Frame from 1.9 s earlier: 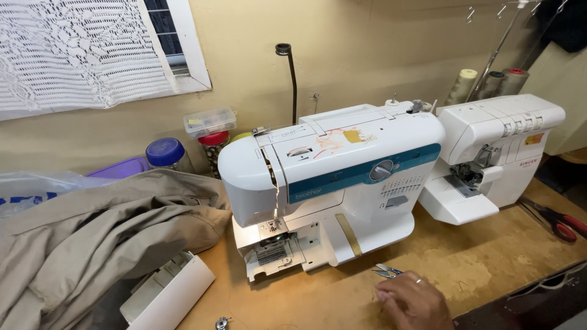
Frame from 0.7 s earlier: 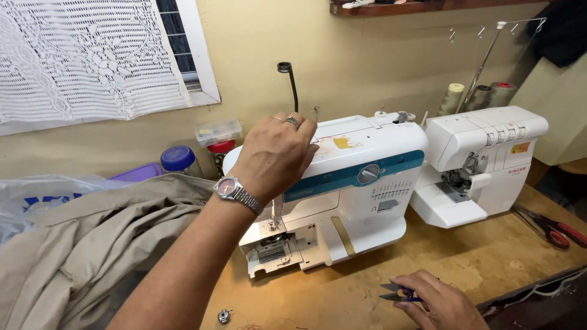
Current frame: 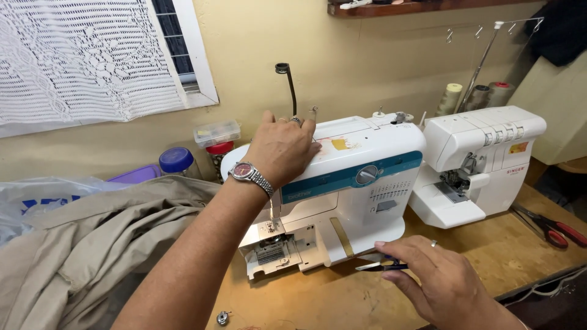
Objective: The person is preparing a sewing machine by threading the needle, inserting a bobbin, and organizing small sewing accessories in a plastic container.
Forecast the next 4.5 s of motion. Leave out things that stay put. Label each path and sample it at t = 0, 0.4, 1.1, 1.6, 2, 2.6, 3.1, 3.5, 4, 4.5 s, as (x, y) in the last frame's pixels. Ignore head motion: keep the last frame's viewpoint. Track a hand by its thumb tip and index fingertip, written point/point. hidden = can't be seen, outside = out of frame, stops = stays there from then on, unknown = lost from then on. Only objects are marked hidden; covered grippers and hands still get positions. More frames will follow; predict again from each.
blue thread snips: (385, 264) (357, 235) (343, 136) (367, 280) (366, 286) (371, 284) stops
left hand: (322, 145)/(306, 138) (303, 134)/(305, 140) (294, 131)/(302, 137) (235, 141)/(230, 150) (298, 159)/(306, 167) (249, 219)/(242, 224) (260, 135)/(250, 140) (272, 226)/(256, 243) (282, 294)/(284, 282) (245, 246)/(252, 228)
right hand: (384, 277)/(381, 245) (363, 244)/(356, 213) (347, 140)/(363, 143) (370, 288)/(364, 264) (360, 294)/(357, 274) (379, 315)/(376, 304) (370, 312)/(369, 306) (368, 310)/(366, 307) (288, 247)/(284, 249) (294, 210)/(301, 214)

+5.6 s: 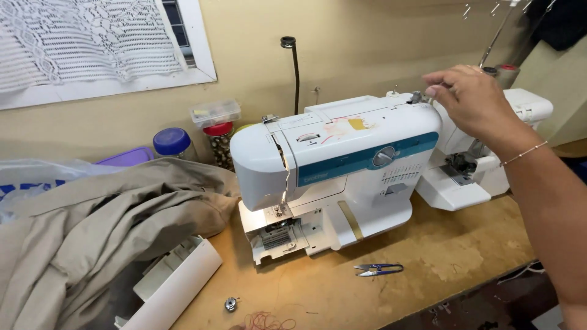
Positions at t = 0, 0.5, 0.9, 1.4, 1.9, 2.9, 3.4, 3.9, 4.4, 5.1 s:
bobbin wound with grey thread: (416, 96) (416, 96) (450, 50) (335, 295) outside outside outside outside outside outside
right hand: (431, 87)/(425, 81) (418, 93)/(413, 94) (453, 42)/(443, 46) (348, 292)/(330, 262) outside outside outside outside outside outside

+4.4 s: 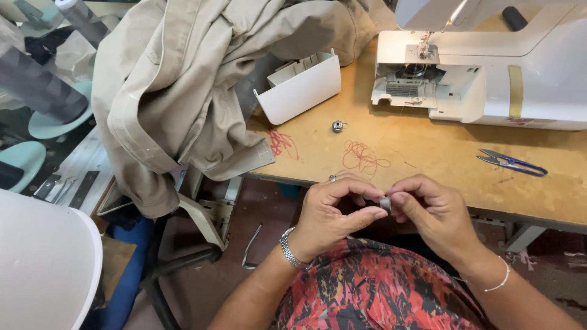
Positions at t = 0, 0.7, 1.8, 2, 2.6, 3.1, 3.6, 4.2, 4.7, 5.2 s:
bobbin wound with grey thread: (386, 203) (370, 191) (411, 206) (413, 195) (385, 174) (383, 200) (384, 201) (370, 203) (355, 192) hidden
metal bobbin case: (338, 126) (338, 126) (338, 126) (341, 134) (354, 164) (365, 187) (383, 200) (370, 203) (354, 192) (316, 150)
left hand: (385, 211)/(380, 195) (371, 197)/(367, 186) (353, 161)/(351, 145) (339, 139)/(343, 121) (354, 171)/(358, 156) (364, 194)/(366, 175) (382, 213)/(369, 185) (372, 210)/(374, 195) (355, 198)/(353, 184) (316, 157)/(314, 133)
right hand: (396, 195)/(390, 195) (384, 225)/(382, 225) (412, 209)/(412, 202) (418, 197)/(404, 191) (388, 178)/(383, 169) (383, 209)/(387, 195) (391, 206)/(400, 202) (399, 187)/(412, 190) (372, 272)/(383, 256) (410, 135)/(415, 129)

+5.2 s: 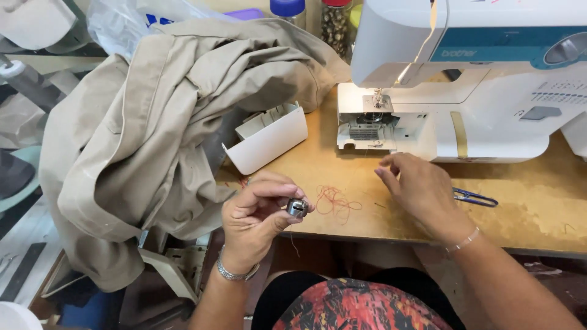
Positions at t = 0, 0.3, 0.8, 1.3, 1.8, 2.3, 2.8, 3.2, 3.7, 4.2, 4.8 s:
metal bobbin case: (297, 208) (293, 203) (315, 188) (342, 174) (356, 167) (370, 175) (379, 120) (375, 118) hidden hidden (373, 114)
left hand: (298, 215)/(293, 190) (291, 211)/(287, 194) (316, 199)/(312, 181) (339, 177)/(340, 167) (336, 181)/(356, 169) (368, 178)/(367, 166) (372, 130)/(374, 117) (375, 140)/(368, 117) (375, 122)/(371, 115) (363, 112)/(368, 113) (351, 159)/(349, 146)
right hand: (382, 174)/(386, 168) (367, 138)/(367, 148) (483, 151)/(492, 132) (361, 187)/(352, 174) (359, 181)/(359, 158) (367, 185)/(365, 168) (381, 127)/(386, 121) (382, 125)/(389, 121) (381, 121)/(392, 122) (381, 119)/(388, 125) (385, 124)/(384, 125)

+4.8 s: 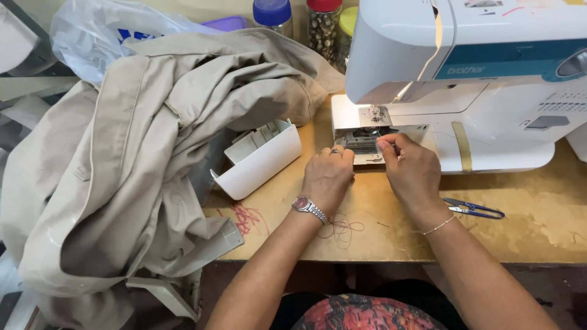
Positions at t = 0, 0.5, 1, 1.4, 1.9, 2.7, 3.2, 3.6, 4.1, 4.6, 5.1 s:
hinged bobbin compartment cover: (363, 154) (378, 132) (379, 132) (354, 132) stops
left hand: (347, 177)/(345, 165) (374, 134)/(365, 159) (360, 131)/(361, 133) (363, 159)/(366, 163) (418, 138)/(429, 131) (362, 235)/(378, 241) (481, 324)/(497, 285) (508, 317)/(507, 279) (383, 200)/(381, 197) (357, 139)/(352, 139) (348, 149)/(345, 150)
right hand: (382, 143)/(381, 143) (372, 163)/(375, 167) (383, 181)/(381, 184) (394, 175)/(391, 176) (439, 173)/(429, 173) (375, 249)/(377, 240) (469, 315)/outside (557, 276)/(535, 278) (532, 268)/(508, 267) (423, 99)/(419, 121) (419, 84)/(414, 104)

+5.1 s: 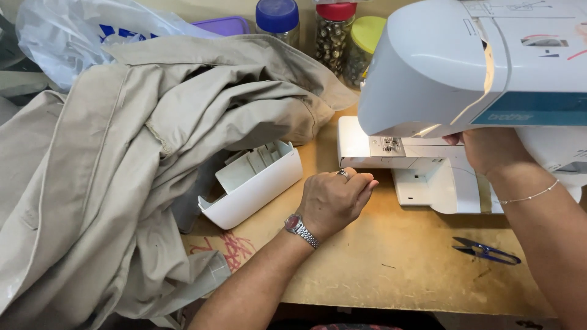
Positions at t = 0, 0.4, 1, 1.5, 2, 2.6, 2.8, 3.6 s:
blue thread snips: (486, 251) (486, 251) (486, 251) (486, 251) (486, 251) (459, 242) (459, 245) (445, 294)
left hand: (369, 183)/(366, 183) (369, 187)/(367, 186) (371, 187)/(369, 188) (373, 182)/(375, 179) (375, 178)/(383, 181) (364, 222)/(367, 219) (366, 246)/(371, 253) (434, 318)/(450, 320)
right hand: (452, 113)/(443, 134) (451, 113)/(446, 128) (445, 116)/(444, 125) (407, 169)/(417, 165) (383, 243)/(375, 232) (496, 259)/(479, 238) (494, 255)/(486, 242) (468, 301)/(481, 282)

